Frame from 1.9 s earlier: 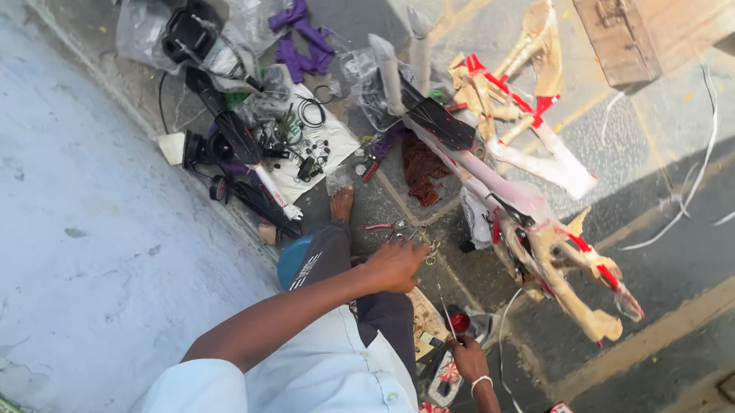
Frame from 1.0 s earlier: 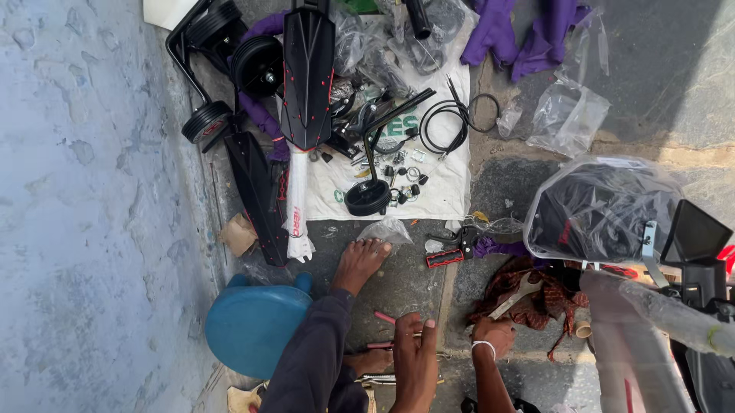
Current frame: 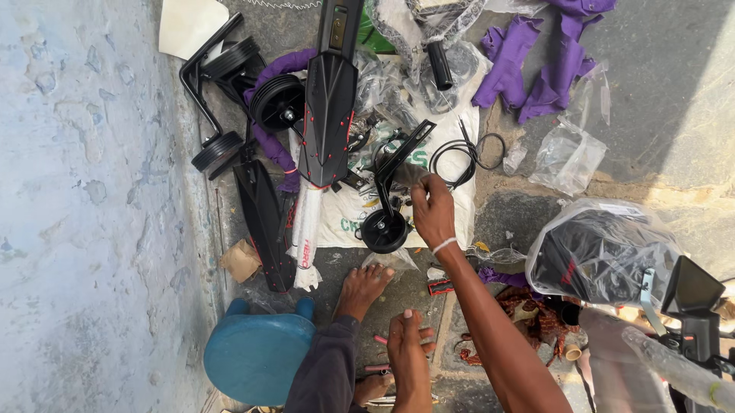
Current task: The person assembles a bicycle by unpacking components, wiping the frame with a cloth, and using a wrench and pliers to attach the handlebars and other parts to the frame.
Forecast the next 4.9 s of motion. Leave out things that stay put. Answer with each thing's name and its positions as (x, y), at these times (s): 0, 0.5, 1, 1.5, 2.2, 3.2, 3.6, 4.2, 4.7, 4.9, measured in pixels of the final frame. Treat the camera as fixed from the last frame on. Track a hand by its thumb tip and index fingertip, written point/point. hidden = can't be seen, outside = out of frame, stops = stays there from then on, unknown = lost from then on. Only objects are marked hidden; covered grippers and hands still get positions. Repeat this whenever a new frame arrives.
small plastic packet of parts: (408, 177) (437, 356) (419, 339) (391, 319) (439, 210) (410, 212) (410, 212) hidden hidden hidden
black bottom bracket axle: hidden (408, 221) (408, 221) (430, 229) (457, 252) (453, 381) (452, 383) hidden hidden hidden
silver bearing cup: hidden hidden hidden hidden hidden hidden (436, 378) outside outside outside
left hand: (397, 290)/(396, 281) (393, 302)/(409, 282) (410, 310)/(403, 299) (384, 306)/(372, 295) (404, 292)/(396, 279) (381, 331)/(415, 341) (394, 333)/(414, 334) outside unknown
right hand: (416, 188)/(421, 190) (475, 374)/(457, 363) (404, 238)/(405, 240) (443, 206)/(445, 208) (429, 201)/(431, 204) (409, 333)/(418, 334) (433, 375)/(438, 374) outside outside outside

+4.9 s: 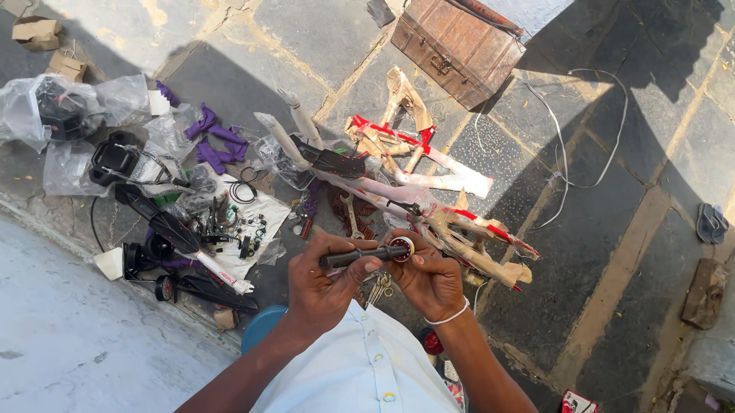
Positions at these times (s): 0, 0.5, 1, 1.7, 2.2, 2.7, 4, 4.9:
black bottom bracket axle: (363, 256) (406, 266) (392, 251) (406, 229) (398, 243) (393, 249) (400, 168) (398, 170)
silver bearing cup: (402, 248) (437, 265) (424, 263) (424, 232) (416, 245) (389, 252) (414, 158) (412, 169)
wrapped bicycle frame with fork and black mudguard: (396, 197) (396, 197) (396, 197) (396, 197) (396, 197) (396, 197) (396, 197) (329, 175)
left hand: (372, 262)/(356, 250) (406, 277)/(392, 263) (378, 247)/(377, 243) (383, 218)/(382, 229) (401, 265)/(404, 232) (398, 272)/(401, 237) (253, 306)/(244, 313) (329, 167)/(330, 164)
right hand: (417, 257)/(399, 233) (445, 286)/(437, 250) (424, 288)/(438, 246) (438, 276)/(455, 235) (433, 250)/(466, 212) (457, 234)/(416, 247) (416, 148)/(415, 153) (418, 162)/(415, 165)

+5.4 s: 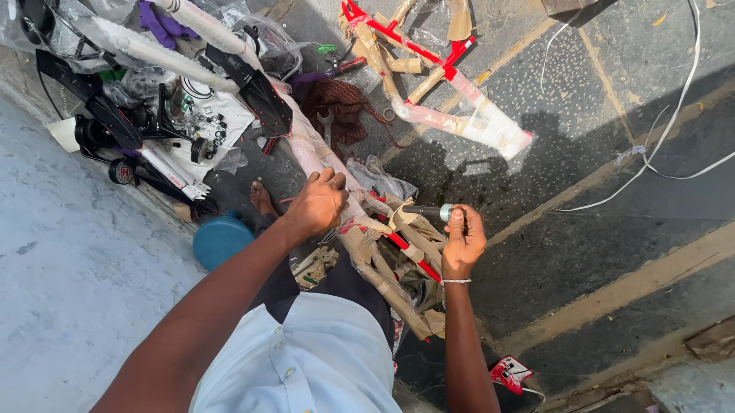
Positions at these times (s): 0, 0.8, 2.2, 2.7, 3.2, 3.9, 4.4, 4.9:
black bottom bracket axle: (427, 211) (434, 198) (375, 183) (386, 174) (378, 237) hidden hidden (312, 249)
silver bearing cup: (446, 212) (452, 200) (394, 173) (397, 168) (386, 233) hidden hidden (307, 253)
wrapped bicycle frame with fork and black mudguard: (335, 189) (343, 192) (344, 192) (376, 207) stops
left hand: (346, 207)/(342, 201) (351, 241)/(357, 215) (360, 216)/(345, 178) (215, 263)/(208, 261) (209, 339)/(210, 337) (204, 344)/(207, 342) (209, 343)/(211, 340) (202, 314)/(203, 307)
right hand: (459, 209)/(456, 205) (465, 200)/(462, 196) (402, 163)/(395, 168) (403, 160)/(400, 166) (388, 224)/(384, 229) (379, 249)/(376, 254) (365, 245)/(362, 247) (308, 257)/(306, 247)

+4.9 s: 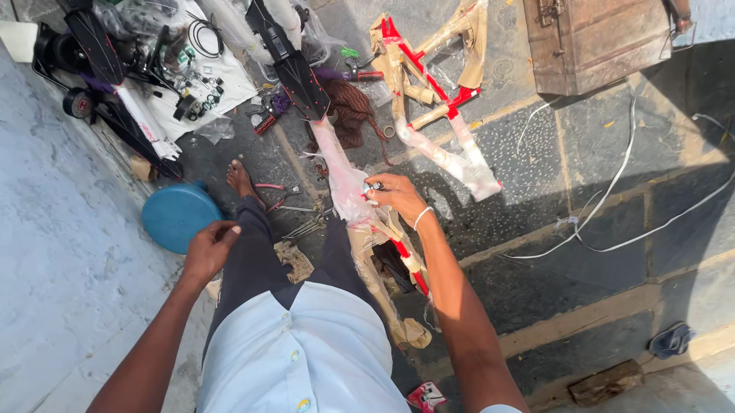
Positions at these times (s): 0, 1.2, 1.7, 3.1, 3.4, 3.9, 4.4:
black bottom bracket axle: (374, 187) (372, 178) hidden (362, 180) (361, 175) (372, 171) (375, 170)
silver bearing cup: (369, 189) hidden hidden hidden hidden (365, 172) (368, 173)
wrapped bicycle frame with fork and black mudguard: (347, 184) (356, 174) (359, 170) stops
left hand: (237, 228)/(234, 224) (370, 177)/(373, 173) (372, 172)/(373, 169) (366, 174)/(366, 169) (364, 174)/(365, 169) (361, 180)/(362, 165) (359, 182)/(360, 170)
right hand: (371, 193)/(367, 184) (376, 197)/(374, 194) (372, 190)/(373, 191) (369, 190)/(365, 188) (370, 193)/(361, 184) (370, 175)/(367, 162) (373, 184)/(365, 168)

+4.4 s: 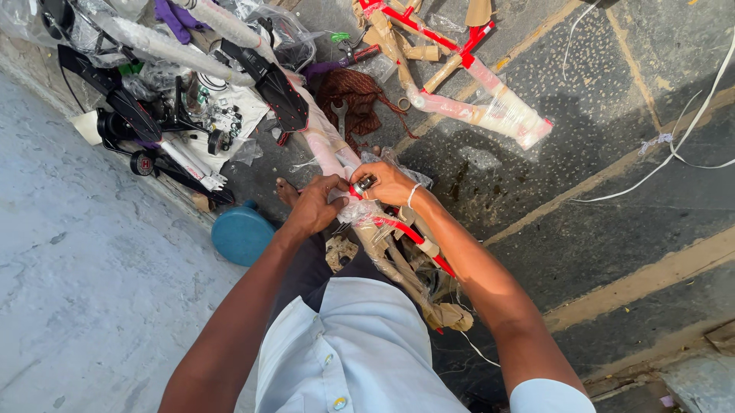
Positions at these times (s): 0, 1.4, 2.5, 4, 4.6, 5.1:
black bottom bracket axle: (365, 182) (367, 181) (378, 181) (378, 184) (390, 183) (388, 187)
silver bearing cup: (358, 187) (360, 183) (371, 187) (373, 188) (383, 187) (380, 191)
wrapped bicycle frame with fork and black mudguard: (345, 184) (343, 191) (348, 178) (345, 182) (363, 189) (363, 191)
left hand: (347, 201)/(346, 189) (344, 190)/(350, 177) (364, 223)/(369, 209) (366, 226)/(374, 205) (371, 181)/(373, 176) (375, 187)/(375, 178)
right hand: (366, 196)/(354, 183) (364, 195)/(360, 182) (377, 192)/(367, 181) (379, 189)/(374, 180) (388, 198)/(380, 182) (384, 201)/(379, 186)

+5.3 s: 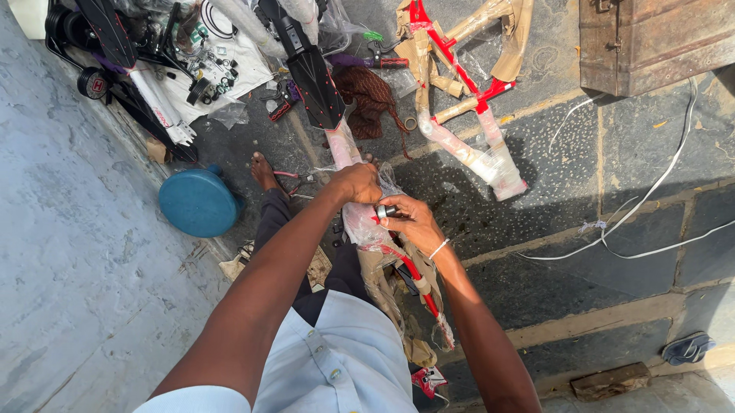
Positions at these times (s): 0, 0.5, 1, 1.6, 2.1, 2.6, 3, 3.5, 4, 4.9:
black bottom bracket axle: (390, 211) (391, 207) (385, 202) (386, 186) (386, 181) hidden hidden hidden hidden hidden
silver bearing cup: (381, 212) (380, 208) (376, 204) (378, 189) (379, 183) (381, 183) (386, 181) (386, 183) (388, 186) (391, 181)
wrapped bicycle frame with fork and black mudguard: (359, 201) (361, 198) (356, 190) (355, 183) (352, 182) (353, 182) (358, 177) stops
left hand: (377, 202)/(372, 188) (367, 198)/(376, 186) (353, 218)/(365, 207) (356, 227)/(364, 206) (353, 223)/(363, 204) (352, 219)/(364, 201) (356, 223)/(367, 201) (357, 220)/(371, 198) stops
right hand: (382, 223)/(381, 205) (381, 221)/(378, 203) (374, 199)/(381, 208) (382, 197)/(374, 183) (378, 189)/(377, 180) (375, 169)/(390, 193) (378, 173)/(389, 191) (385, 169)/(399, 190) (385, 176)/(391, 185) (389, 171)/(393, 174)

